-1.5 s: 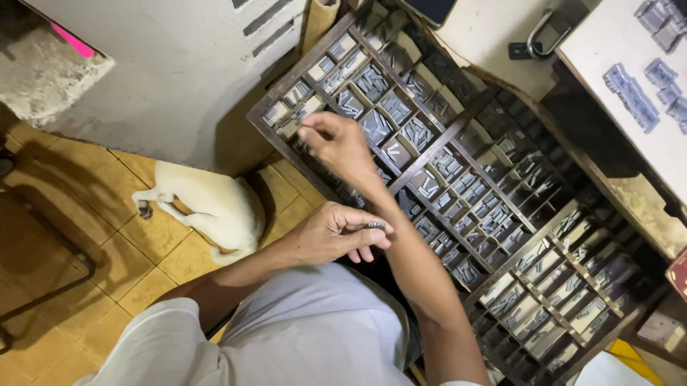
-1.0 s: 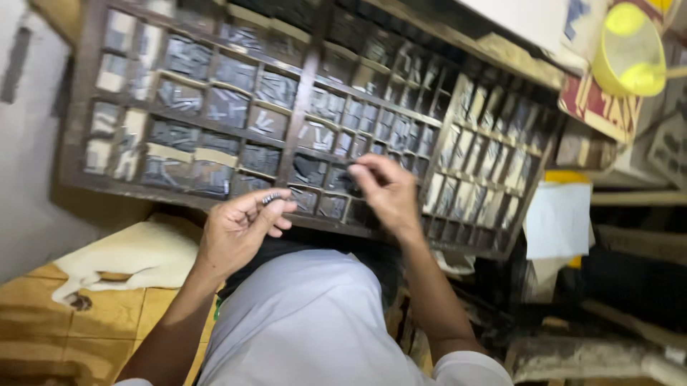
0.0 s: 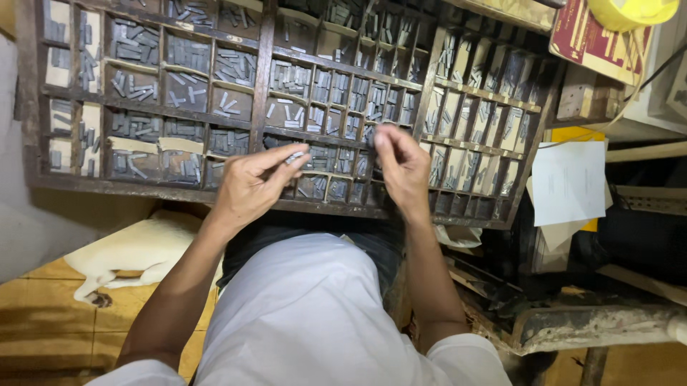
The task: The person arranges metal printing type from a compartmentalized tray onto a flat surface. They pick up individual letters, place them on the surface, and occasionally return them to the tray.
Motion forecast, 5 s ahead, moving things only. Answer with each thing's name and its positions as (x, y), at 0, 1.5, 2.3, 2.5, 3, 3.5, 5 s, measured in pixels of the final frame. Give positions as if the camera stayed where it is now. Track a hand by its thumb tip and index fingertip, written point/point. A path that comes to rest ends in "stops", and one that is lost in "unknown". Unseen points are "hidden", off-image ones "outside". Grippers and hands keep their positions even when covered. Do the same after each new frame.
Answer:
short row of metal type: (295, 158) (218, 154) (251, 153) (251, 160) (242, 169) (229, 168) (283, 158)
left hand: (298, 164)/(306, 151) (228, 159)/(236, 142) (248, 154)/(260, 133) (247, 160)/(259, 136) (251, 172)/(258, 152) (243, 171)/(248, 152) (277, 165)/(288, 149)
right hand: (378, 139)/(373, 129) (129, 7)/outside (252, 158)/(244, 138) (254, 162)/(250, 151) (363, 148)/(363, 142) (361, 153)/(377, 132) (289, 158)/(288, 152)

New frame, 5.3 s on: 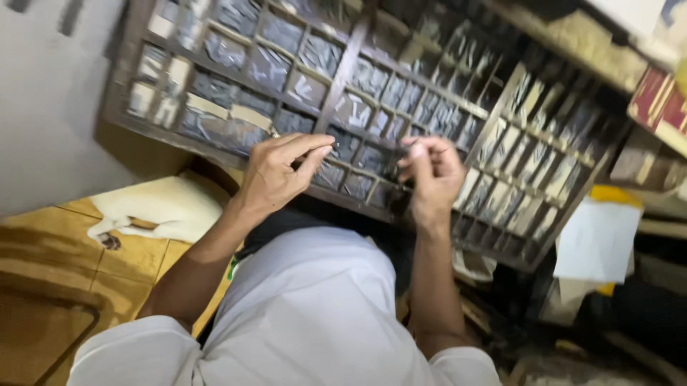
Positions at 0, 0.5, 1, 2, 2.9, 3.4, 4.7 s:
left hand: (329, 148)/(337, 140) (335, 175)/(347, 164) (326, 158)/(335, 149) (325, 163)/(331, 151) outside outside outside
right hand: (418, 145)/(417, 143) (392, 172)/(418, 155) (344, 117)/(343, 113) outside outside outside outside

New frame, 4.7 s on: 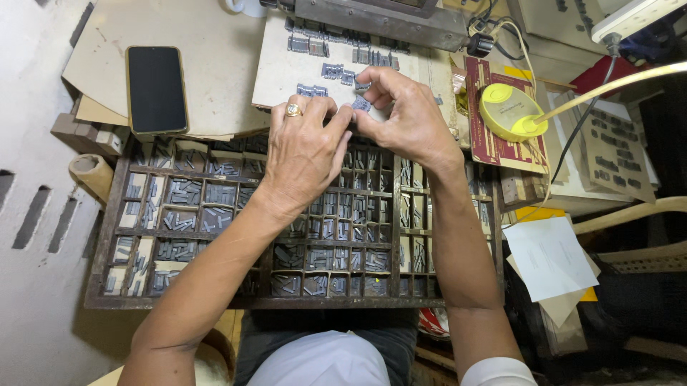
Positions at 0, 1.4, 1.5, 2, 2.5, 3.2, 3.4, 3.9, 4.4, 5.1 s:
short row of metal type: (362, 103) (295, 216) (273, 219) (253, 243) (242, 248) (225, 245) (248, 246) (238, 251) (219, 259) (294, 251)
left hand: (347, 133)/(345, 114) (304, 216)/(305, 204) (281, 223)/(282, 213) (259, 245)/(261, 236) (249, 250)/(249, 240) (231, 244)/(231, 232) (250, 244)/(255, 233) (245, 252)/(249, 241) (227, 259)/(228, 248) (297, 254)/(304, 243)
right hand: (355, 116)/(357, 85) (334, 206)/(335, 202) (351, 200)/(354, 195) (356, 232)/(360, 215) (323, 239)/(324, 235) (256, 223)/(248, 214) (257, 248)/(254, 234) (278, 228)/(279, 227) (221, 215)/(219, 212) (362, 233)/(359, 224)

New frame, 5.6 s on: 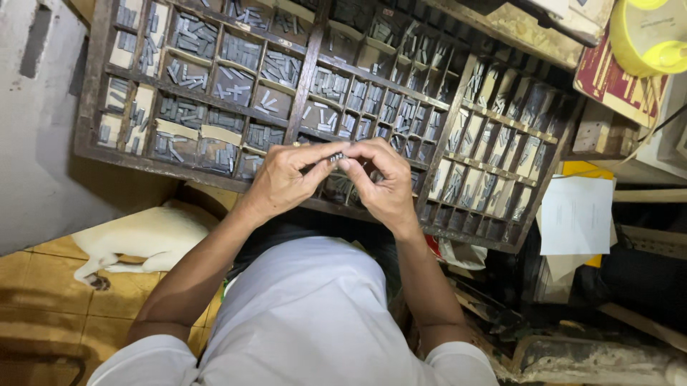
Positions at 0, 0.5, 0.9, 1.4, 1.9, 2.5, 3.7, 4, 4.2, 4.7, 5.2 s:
short row of metal type: (336, 158) (296, 203) (262, 185) (272, 162) (273, 138) (264, 134) (260, 146) (257, 137) (272, 146) (278, 144) (283, 151)
left hand: (330, 156)/(351, 141) (305, 206)/(312, 190) (274, 190)/(279, 171) (282, 169)/(291, 153) (281, 147)/(289, 125) (266, 139)/(269, 117) (264, 144)/(269, 124) (270, 138)/(275, 125) (279, 145)/(284, 127) (281, 148)/(290, 123) (286, 147)/(297, 133)
right hand: (340, 159)/(344, 149) (211, 133)/(210, 124) (192, 134)/(181, 119) (330, 92)/(333, 85) (304, 55)/(298, 46) outside/(285, 15) (325, 140)/(326, 133) (405, 152)/(406, 144) (393, 142)/(393, 132) (263, 21)/(274, 5) (285, 149)/(281, 138)

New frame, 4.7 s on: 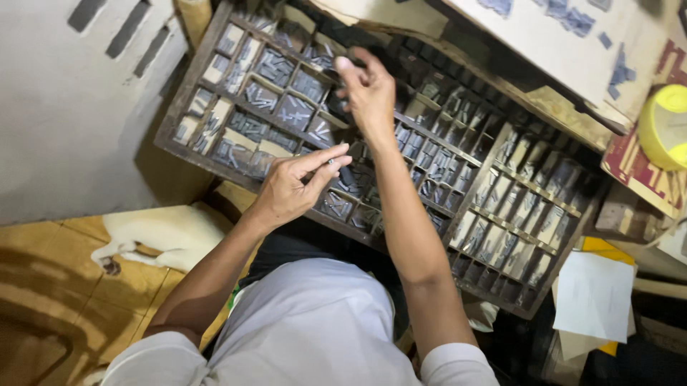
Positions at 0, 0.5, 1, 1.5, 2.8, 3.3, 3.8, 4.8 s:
short row of metal type: (334, 162) (335, 170) (308, 149) hidden hidden hidden hidden hidden
short row of metal type: (499, 5) (499, 5) (499, 5) (499, 5) (498, 7) (512, 21) (401, 152) (314, 159)
left hand: (336, 166)/(348, 146) (338, 167)/(350, 156) (306, 156)/(315, 139) (302, 152)/(311, 142) (322, 164)/(329, 145) (417, 108)/(435, 90) (395, 152)/(415, 141) (321, 166)/(325, 156)
right hand: (340, 61)/(350, 50) (337, 168)/(337, 158) (342, 191)/(340, 185) (315, 87)/(314, 87) (499, 11)/(496, 9) (502, 36)/(520, 4) (403, 166)/(418, 132) (345, 146)/(346, 142)

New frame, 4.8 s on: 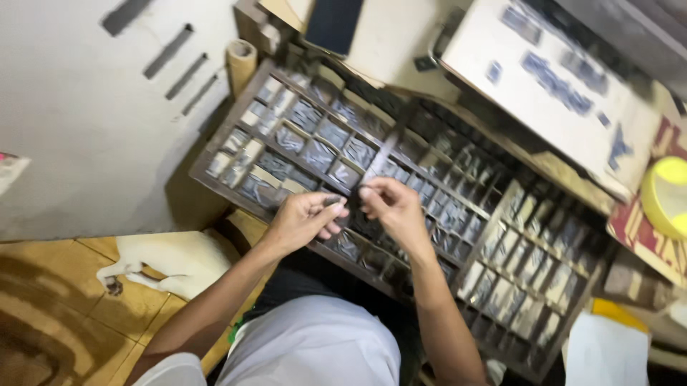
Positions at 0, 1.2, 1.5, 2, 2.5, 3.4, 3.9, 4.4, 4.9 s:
short row of metal type: (333, 200) (345, 220) (362, 231) (335, 212) (323, 216) (380, 238) (339, 207) (321, 199) (320, 193)
left hand: (340, 207)/(344, 198) (350, 222)/(361, 212) (360, 231)/(377, 222) (338, 221)/(350, 210) (333, 222)/(341, 215) (374, 239)/(393, 228) (338, 212)/(350, 199) (321, 197)/(333, 186) (319, 194)/(332, 179)
right hand: (363, 192)/(364, 187) (362, 240)/(360, 232) (368, 239)/(369, 228) (362, 245)/(362, 239) (439, 245)/(442, 241) (383, 240)/(387, 231) (391, 203)/(392, 200) (315, 66)/(319, 74) (352, 186)/(350, 178)

